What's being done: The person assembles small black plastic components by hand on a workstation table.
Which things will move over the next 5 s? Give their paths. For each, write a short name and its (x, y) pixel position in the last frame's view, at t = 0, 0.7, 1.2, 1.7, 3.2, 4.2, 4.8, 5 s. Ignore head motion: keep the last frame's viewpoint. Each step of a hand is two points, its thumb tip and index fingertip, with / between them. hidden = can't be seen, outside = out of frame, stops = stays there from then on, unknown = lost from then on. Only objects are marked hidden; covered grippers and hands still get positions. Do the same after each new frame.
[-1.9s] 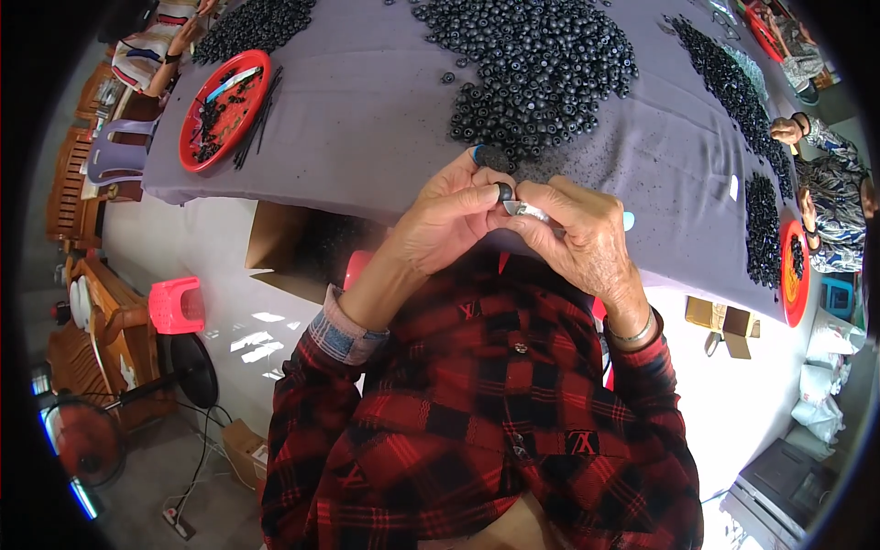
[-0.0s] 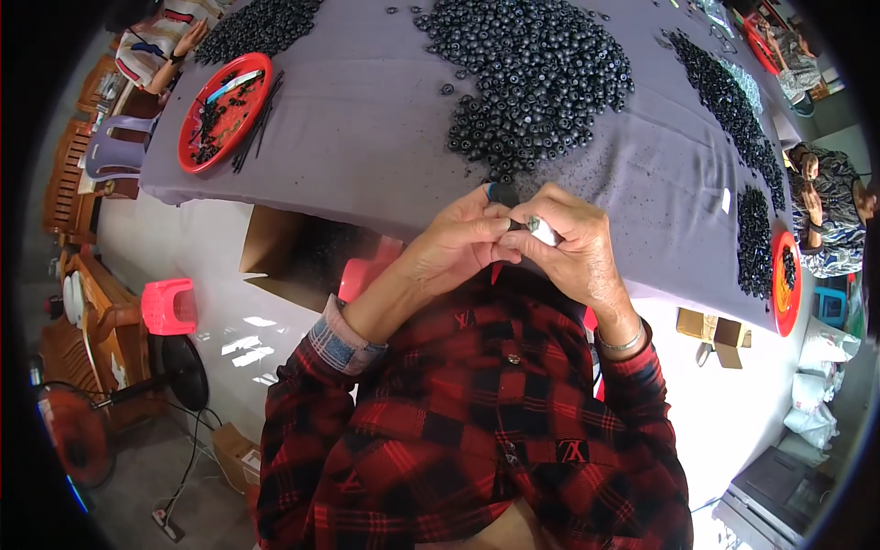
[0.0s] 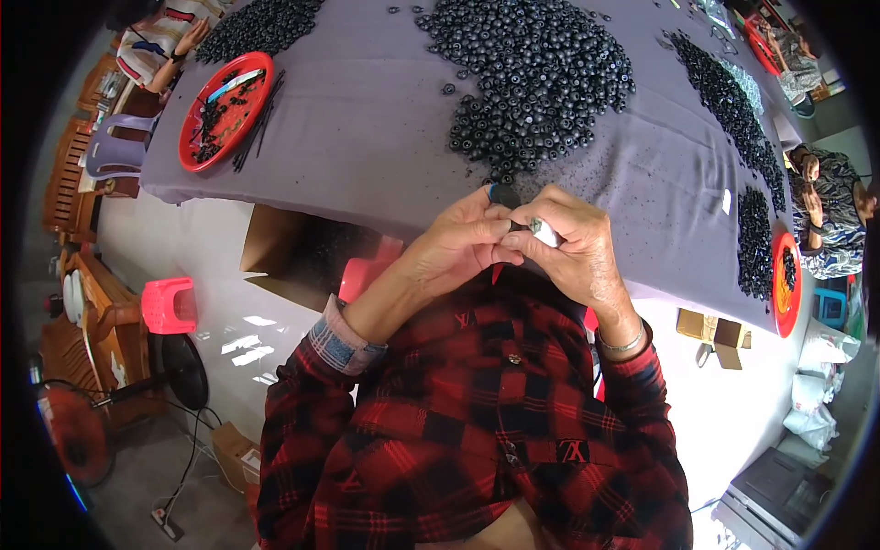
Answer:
small craft knife with white wrapped handle: (546, 234) (532, 219) (528, 221) (569, 217) (564, 229) (531, 219) (571, 189) (557, 235)
small black plastic wheel: (517, 227) (499, 202) (503, 205) (529, 240) hidden (513, 201) (520, 212) (533, 230)
left hand: (510, 221)/(517, 197) (492, 195)/(497, 182) (495, 198)/(500, 188) (525, 238)/(532, 214) (521, 233)/(527, 214) (502, 202)/(498, 169) (515, 215)/(513, 185) (522, 225)/(522, 196)
right hand: (509, 235)/(517, 221) (514, 225)/(520, 201) (512, 230)/(516, 206) (541, 231)/(548, 205) (523, 240)/(518, 237) (518, 227)/(521, 209) (563, 192)/(560, 189) (520, 247)/(524, 221)

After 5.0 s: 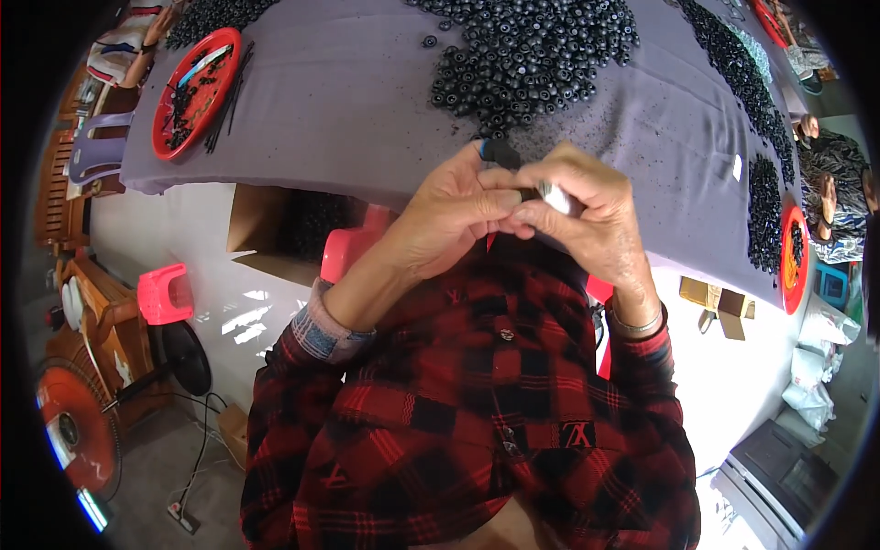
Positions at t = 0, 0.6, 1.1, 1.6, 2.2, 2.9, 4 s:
small craft knife with white wrapped handle: (557, 198) (518, 132) (537, 127) (567, 185) (563, 180) (532, 194) (553, 206)
small black plastic wheel: (528, 194) hidden hidden (367, 104) stops
small black plastic wheel: hidden hidden (486, 133) (516, 183) (511, 203) (500, 178) (507, 230)
left hand: (516, 187)/(516, 153) (395, 121)/(385, 113) (418, 113)/(398, 93) (505, 173)/(513, 144) (510, 190)/(517, 173) (485, 167)/(490, 140) (504, 210)/(515, 186)
right hand: (514, 211)/(518, 181) (503, 149)/(504, 131) (494, 144)/(496, 129) (510, 197)/(519, 177) (515, 206)/(514, 194) (508, 204)/(514, 177) (506, 214)/(515, 218)

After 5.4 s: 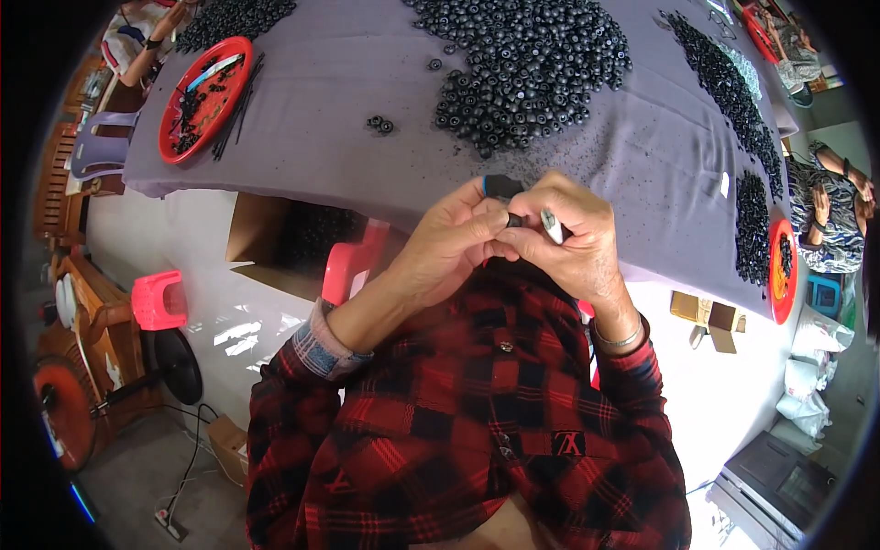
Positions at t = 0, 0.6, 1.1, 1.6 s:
small craft knife with white wrapped handle: (553, 227) (563, 196) (533, 218) (545, 180)
small black plastic wheel: (514, 220) (515, 212) (504, 199) (523, 243)
left hand: (504, 208)/(516, 189) (509, 200)/(523, 176) (495, 193)/(503, 156) (513, 228)/(522, 187)
right hand: (507, 230)/(515, 216) (517, 209)/(513, 208) (514, 227)/(520, 204) (528, 184)/(530, 174)

